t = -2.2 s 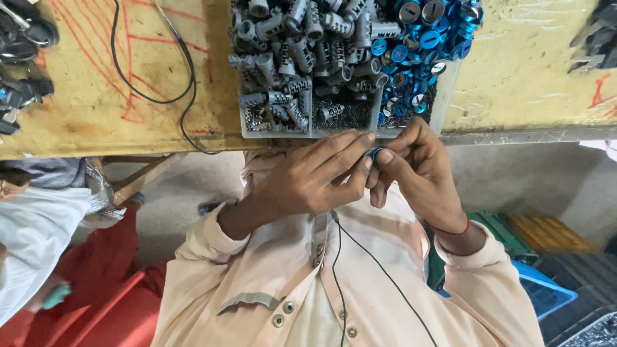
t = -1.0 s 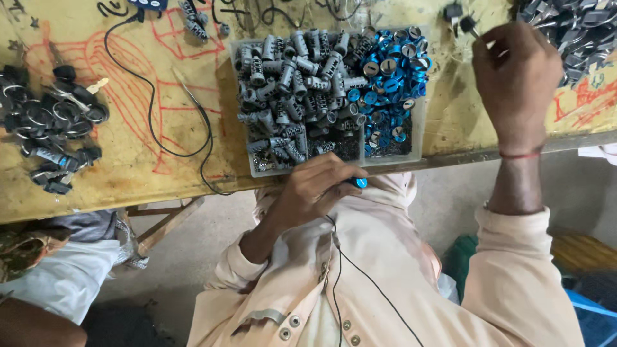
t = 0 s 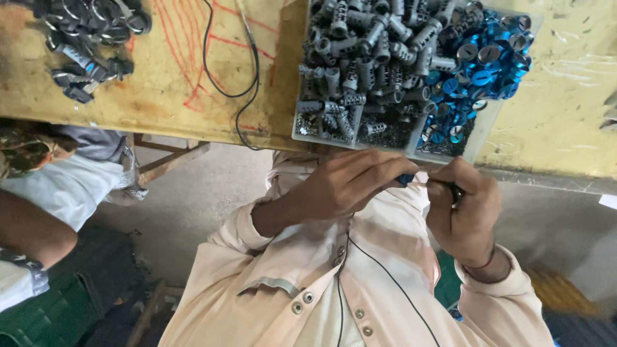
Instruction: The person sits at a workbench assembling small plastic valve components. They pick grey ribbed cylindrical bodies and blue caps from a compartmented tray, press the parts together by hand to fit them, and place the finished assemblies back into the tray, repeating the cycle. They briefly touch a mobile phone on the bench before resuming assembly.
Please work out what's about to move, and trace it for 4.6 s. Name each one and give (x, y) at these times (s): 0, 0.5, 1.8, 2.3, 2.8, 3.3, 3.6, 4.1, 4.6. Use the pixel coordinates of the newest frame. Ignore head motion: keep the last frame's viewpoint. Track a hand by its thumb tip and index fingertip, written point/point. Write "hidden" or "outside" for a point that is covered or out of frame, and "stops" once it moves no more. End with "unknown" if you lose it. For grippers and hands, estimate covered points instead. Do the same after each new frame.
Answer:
grey lock cylinder with blue cap: (402, 179) (399, 189) (414, 182) (400, 187) (407, 182) (410, 179) (414, 182) (410, 183) (547, 144)
bunch of black-headed keys: (449, 190) hidden (433, 193) (427, 190) (422, 188) (429, 183) (433, 182) (420, 182) (548, 160)
left hand: (392, 186)/(410, 163) (394, 202)/(406, 181) (411, 194)/(430, 167) (406, 196)/(411, 172) (412, 194)/(416, 169) (407, 188)/(420, 167) (395, 184)/(417, 165) (398, 190)/(414, 168) (386, 192)/(387, 147)
right hand: (433, 179)/(429, 178) (421, 196)/(403, 163) (433, 196)/(454, 151) (427, 207)/(423, 172) (426, 195)/(442, 162) (434, 187)/(455, 150) (438, 182)/(461, 146) (420, 192)/(441, 157) (517, 154)/(572, 115)

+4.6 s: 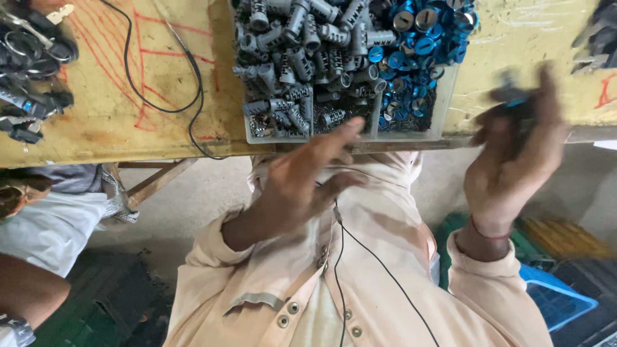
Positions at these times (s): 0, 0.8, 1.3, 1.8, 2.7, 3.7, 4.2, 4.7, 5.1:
grey lock cylinder with blue cap: (513, 99) (468, 66) stops
bunch of black-headed keys: (518, 116) (479, 88) stops
dark blue keypad mobile phone: hidden hidden hidden (142, 66) (193, 90) stops
right hand: (486, 114)/(533, 63) (361, 142)/(358, 132) (388, 134)/(383, 126) (395, 126)/(393, 125) (423, 114)/(419, 112) (363, 130)/(371, 125) (366, 123)/(370, 121) (359, 124)/(364, 120) (365, 125)/(368, 121)

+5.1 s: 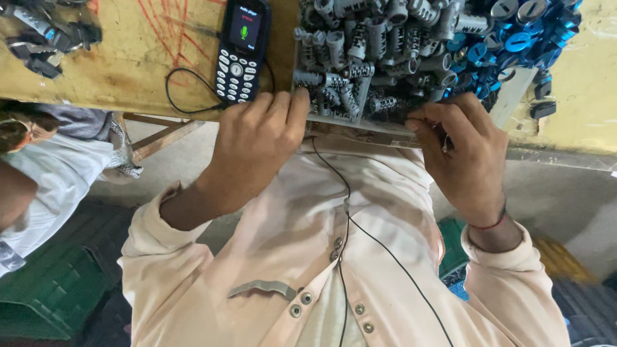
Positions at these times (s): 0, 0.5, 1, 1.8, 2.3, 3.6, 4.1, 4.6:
tiny metal lock shutter: hidden hidden (312, 110) (421, 150) (404, 146) (421, 160) (404, 168) (404, 173)
left hand: (285, 119)/(293, 98) (309, 128)/(308, 115) (306, 117)/(308, 106) (409, 158)/(424, 139) (401, 152)/(401, 140) (411, 162)/(417, 154) (399, 177)/(403, 169) (395, 174)/(399, 165)
right hand: (414, 122)/(420, 118) (423, 119)/(428, 117) (422, 119)/(430, 118) (428, 153)/(431, 148) (459, 130)/(471, 122) (420, 164)/(438, 160) (409, 172)/(417, 171) (440, 110)/(462, 94)

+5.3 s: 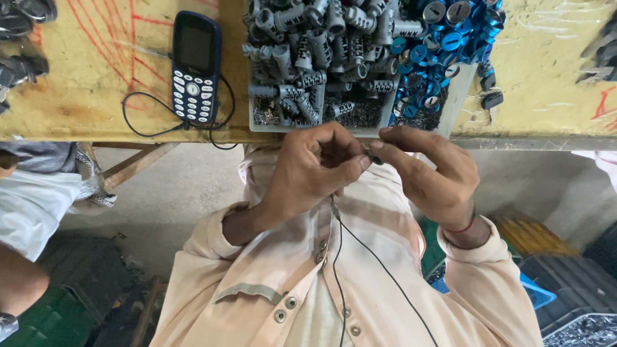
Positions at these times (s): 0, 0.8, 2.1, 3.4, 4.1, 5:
grey ribbed lock cylinder: (375, 157) (375, 172) (374, 170) hidden hidden hidden
blue slotted cap: hidden (435, 100) (384, 171) hidden hidden hidden
left hand: (364, 162)/(357, 159) (368, 181)/(372, 169) (378, 178)/(386, 157) (276, 133)/(287, 115) (271, 140)/(282, 118) (271, 131)/(268, 115)
right hand: (390, 155)/(378, 144) (436, 107)/(444, 105) (490, 116)/(527, 98) (375, 132)/(379, 127) (383, 132)/(377, 120) (366, 117)/(373, 111)

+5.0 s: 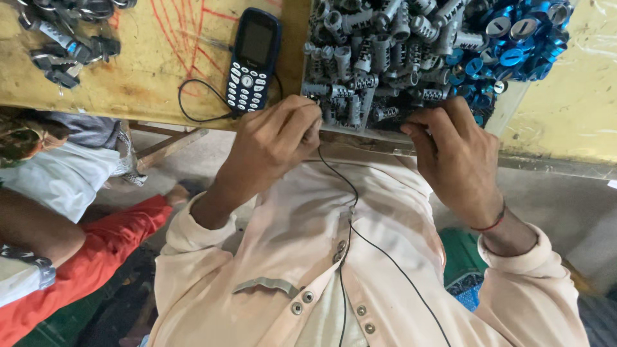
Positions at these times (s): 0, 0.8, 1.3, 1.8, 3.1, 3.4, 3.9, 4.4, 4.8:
tiny metal lock shutter: hidden (423, 155) (423, 177) (412, 181) (408, 173) (403, 182) (404, 191) hidden hidden
left hand: (314, 130)/(316, 115) (414, 160)/(421, 146) (415, 180)/(423, 174) (406, 183)/(409, 176) (399, 180)/(405, 172) (393, 191)/(400, 181) (396, 198)/(403, 188) (297, 126)/(308, 107) (305, 122)/(307, 118)
right hand: (406, 127)/(415, 121) (435, 150)/(436, 149) (424, 172)/(443, 158) (479, 141)/(491, 139) (418, 173)/(422, 172) (416, 181)/(413, 182) (422, 188)/(415, 188) (430, 176)/(424, 173) (423, 177)/(424, 173)

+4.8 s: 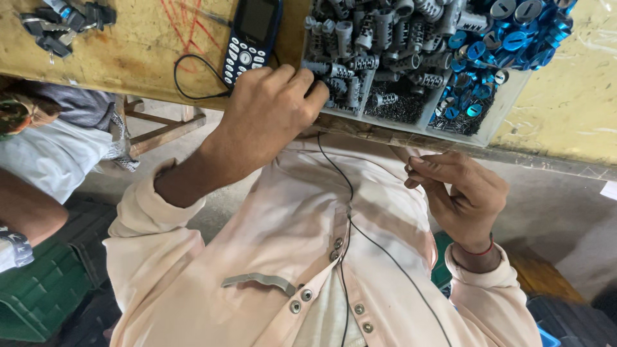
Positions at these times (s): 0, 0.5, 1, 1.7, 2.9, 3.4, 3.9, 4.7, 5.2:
thin metal pin tool: (398, 155) (399, 152) (395, 151) (397, 151) (410, 153) (411, 152) (407, 151) hidden hidden
tiny metal lock shutter: hidden hidden hidden (322, 112) (397, 139) (402, 125) (404, 106) (413, 141) (414, 190)
left hand: (301, 104)/(304, 100) (296, 101)/(304, 95) (300, 100)/(305, 93) (316, 118)/(317, 103) (387, 137)/(389, 131) (396, 128)/(394, 119) (390, 116)/(398, 100) (407, 147)/(416, 144) (404, 193)/(407, 188)
right hand: (418, 166)/(420, 161) (412, 164)/(417, 153) (410, 162)/(413, 151) (412, 161)/(415, 149) (417, 171)/(426, 160) (416, 170)/(424, 157) (414, 168)/(420, 155) (420, 149)/(423, 136) (431, 128)/(433, 117)

